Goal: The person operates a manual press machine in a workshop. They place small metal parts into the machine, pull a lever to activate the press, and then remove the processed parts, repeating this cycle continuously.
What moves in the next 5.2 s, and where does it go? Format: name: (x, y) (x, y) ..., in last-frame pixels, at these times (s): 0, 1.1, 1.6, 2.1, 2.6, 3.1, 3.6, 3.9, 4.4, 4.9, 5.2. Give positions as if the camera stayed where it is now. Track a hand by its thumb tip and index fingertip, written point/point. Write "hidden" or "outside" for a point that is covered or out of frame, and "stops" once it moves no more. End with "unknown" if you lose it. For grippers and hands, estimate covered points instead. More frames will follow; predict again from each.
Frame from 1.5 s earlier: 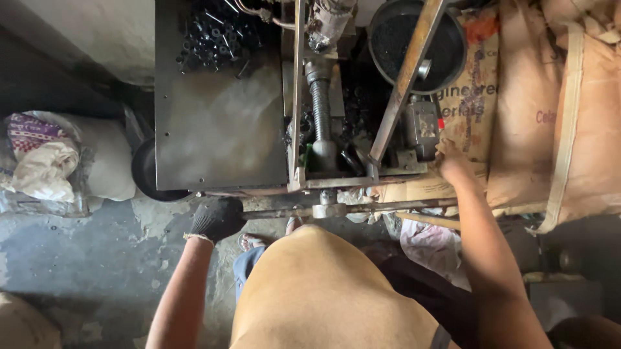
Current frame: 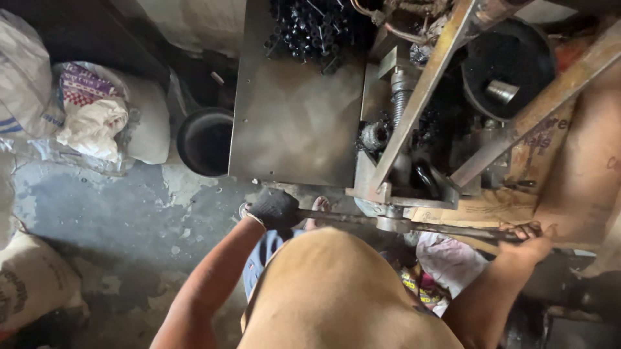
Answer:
long steel screw handle bar: (393, 224) (415, 221) (409, 226) (441, 239) stops
brass mould block: hidden hidden hidden (398, 55) (406, 54) (375, 74) (304, 137) (313, 133) (334, 145) (328, 151) (282, 146)
left hand: (299, 219)/(288, 217) (298, 179)/(302, 172) (299, 186)/(303, 179) (348, 141)/(346, 131) (409, 58)/(388, 42) (367, 92)/(352, 61) (305, 162)/(293, 116) (321, 143)/(309, 110) (335, 169)/(349, 120) (330, 170)/(339, 122) (291, 170)/(285, 115)
right hand: (561, 222)/(540, 226) (313, 222)/(316, 212) (553, 230)/(540, 226) (563, 181)/(562, 181) (433, 76)/(426, 81) (443, 129)/(443, 120) (416, 169)/(420, 167) (417, 167)/(419, 166) (421, 165)/(424, 164) (421, 176)/(424, 169) (344, 175)/(346, 170)

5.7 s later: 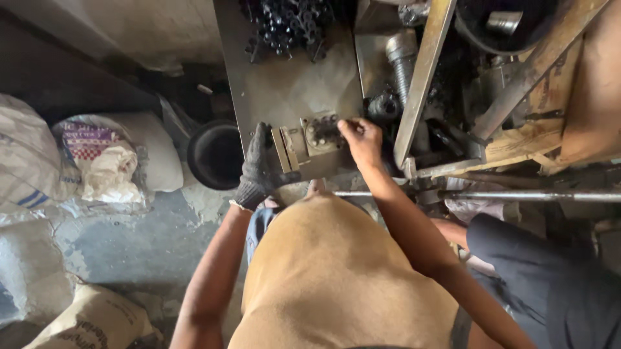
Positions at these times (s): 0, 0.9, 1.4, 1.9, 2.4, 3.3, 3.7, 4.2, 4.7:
long steel screw handle bar: (461, 196) (461, 196) (461, 196) (461, 196) (461, 196) (461, 196) (461, 196) (468, 196) (429, 195)
brass mould block: (288, 148) (290, 149) (287, 153) (305, 152) (361, 71) (379, 35) (373, 46) (385, 37) (385, 37)
brass mould cavity plate: (321, 134) (319, 137) (319, 153) (315, 155) (370, 74) hidden hidden hidden hidden
left hand: (299, 180)/(261, 127) (300, 177)/(273, 131) (296, 181)/(273, 133) (316, 173)/(293, 145) (367, 87)/(347, 70) (377, 47)/(370, 43) (384, 48)/(375, 44) (319, 126)/(316, 109) (289, 176)/(288, 166)
right hand: (342, 122)/(344, 122) (340, 150)/(324, 115) (323, 176)/(305, 135) (353, 180)/(356, 147) (443, 140)/(452, 128) (450, 138)/(453, 131) (442, 139)/(445, 131) (508, 213)/(525, 202) (378, 208)/(372, 202)

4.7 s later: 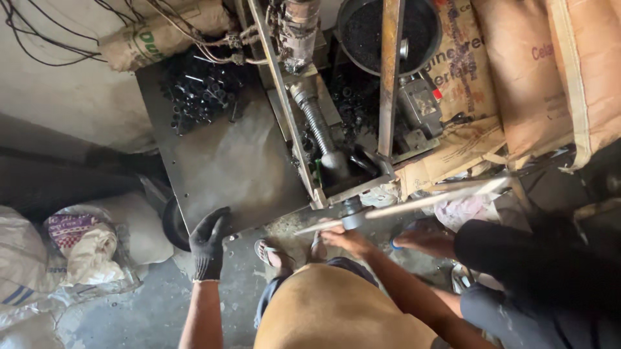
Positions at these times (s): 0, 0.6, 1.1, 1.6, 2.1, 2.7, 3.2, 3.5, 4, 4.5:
long steel screw handle bar: (388, 210) (395, 202) (394, 221) (365, 222) (349, 214) (343, 215) (341, 221) (346, 222) stops
black-handled press control lever: (455, 120) (455, 120) (455, 120) (455, 120) (455, 120) (424, 111) (416, 105) (420, 102) stops
left hand: (223, 220)/(224, 210) (306, 250)/(308, 224) (308, 249)/(303, 246) (279, 260)/(270, 261) (305, 241)/(295, 237) (305, 242)/(304, 241) (311, 244)/(305, 246) (321, 247)/(309, 249) stops
right hand: (329, 233)/(327, 228) (508, 162)/(523, 161) (509, 164)/(514, 158) (484, 160)/(477, 157) (476, 156)/(465, 154) (427, 114)/(428, 104) (416, 103)/(415, 99) stops

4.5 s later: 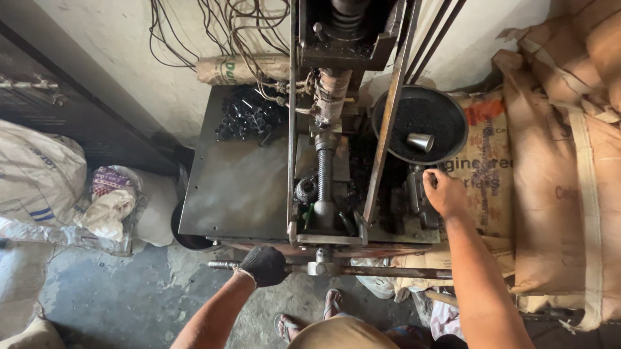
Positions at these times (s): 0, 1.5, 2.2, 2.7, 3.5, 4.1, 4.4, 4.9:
long steel screw handle bar: (325, 269) (325, 266) (332, 274) (332, 255) (337, 253) (340, 266) (340, 268) (347, 260)
black-handled press control lever: (432, 180) (436, 182) (443, 170) (447, 192) (452, 219) hidden hidden hidden
left hand: (288, 270)/(276, 271) (288, 270)/(275, 268) (288, 269)/(279, 269) (288, 261)/(283, 257) (278, 260)/(270, 256) (252, 258)/(244, 256) (251, 258)/(246, 256) (256, 256)/(248, 256)
right hand: (425, 175)/(426, 172) (430, 174)/(431, 172) (448, 165)/(443, 162) (441, 189)/(445, 186) (455, 211)/(458, 198) (385, 138)/(384, 135) (356, 110)/(358, 104) (480, 131)/(487, 126)

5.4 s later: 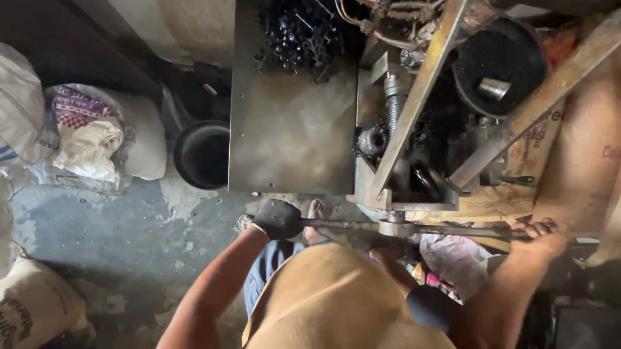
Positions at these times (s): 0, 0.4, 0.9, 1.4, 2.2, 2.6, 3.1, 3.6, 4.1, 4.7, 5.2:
long steel screw handle bar: (398, 228) (421, 233) (416, 231) (411, 226) (436, 235) stops
brass mould block: (384, 66) (384, 66) (384, 66) (384, 66) (384, 66) (375, 77) (333, 119) (284, 154) (298, 145) (321, 156) (296, 153)
left hand: (301, 226)/(291, 224) (324, 220)/(321, 214) (285, 192)/(289, 186) (285, 193)/(289, 187) (377, 97)/(363, 70) (380, 69)/(367, 55) (328, 128)/(317, 101) (289, 179)/(267, 136) (298, 141)/(297, 120) (325, 173)/(334, 126) (302, 174)/(299, 122)
right hand: (581, 219)/(553, 221) (605, 252)/(580, 251) (307, 221)/(311, 213) (550, 225)/(527, 217) (436, 64)/(435, 67) (413, 86)/(408, 87) (460, 225)/(398, 239) (465, 295)/(410, 288) (407, 160)/(414, 162) (408, 163)/(414, 161) (393, 179)/(395, 175)

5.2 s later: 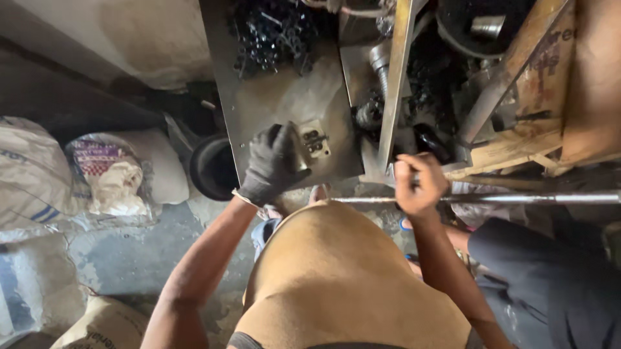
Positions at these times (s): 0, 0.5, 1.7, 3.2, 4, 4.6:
brass mould block: (296, 153) (271, 158) (272, 164) (353, 59) (359, 41) (354, 43)
left hand: (307, 173)/(290, 124) (283, 188)/(241, 140) (283, 188)/(248, 147) (355, 78)/(332, 57) (361, 49)/(352, 44) (349, 72)/(343, 57)
right hand: (398, 160)/(399, 155) (318, 137)/(326, 135) (331, 155)/(297, 128) (426, 137)/(430, 127) (427, 135)/(429, 131) (440, 140)/(439, 131)

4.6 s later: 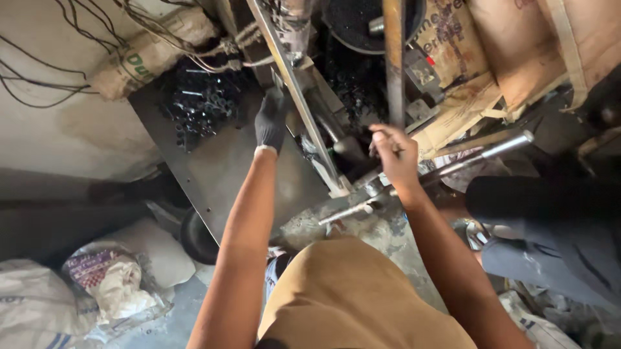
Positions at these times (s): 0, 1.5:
brass mould block: (281, 76) (293, 71)
left hand: (286, 103)/(276, 91) (344, 230)/(342, 203)
right hand: (377, 137)/(374, 129) (534, 103)/(540, 98)

